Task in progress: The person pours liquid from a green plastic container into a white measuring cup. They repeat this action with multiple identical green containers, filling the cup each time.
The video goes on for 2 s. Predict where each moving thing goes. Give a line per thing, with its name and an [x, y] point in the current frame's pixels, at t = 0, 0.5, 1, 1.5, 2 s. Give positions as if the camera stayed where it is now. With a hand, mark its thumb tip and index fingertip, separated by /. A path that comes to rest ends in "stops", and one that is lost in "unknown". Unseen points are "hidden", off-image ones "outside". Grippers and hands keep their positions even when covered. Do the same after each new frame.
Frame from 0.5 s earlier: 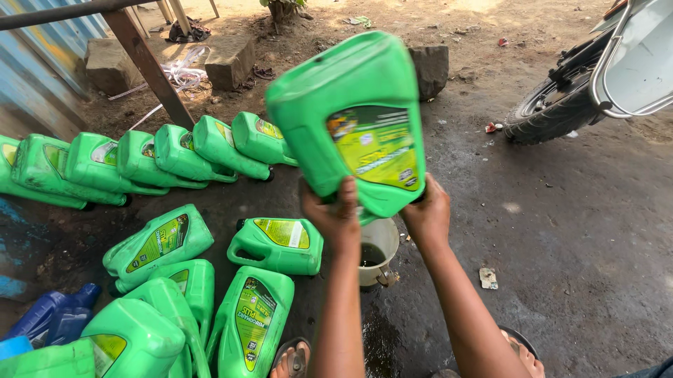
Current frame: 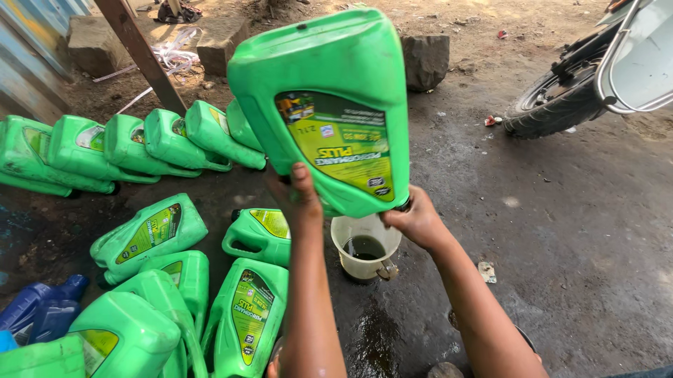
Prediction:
green plastic oil container: [326, 110] [302, 110] [309, 115] stops
left hand: [303, 166]/[301, 153] [284, 166]/[284, 152] [294, 168]/[288, 149] stops
right hand: [376, 209]/[377, 199] [389, 199]/[380, 170] [376, 206]/[371, 175] [364, 205]/[375, 176] [365, 203]/[367, 179]

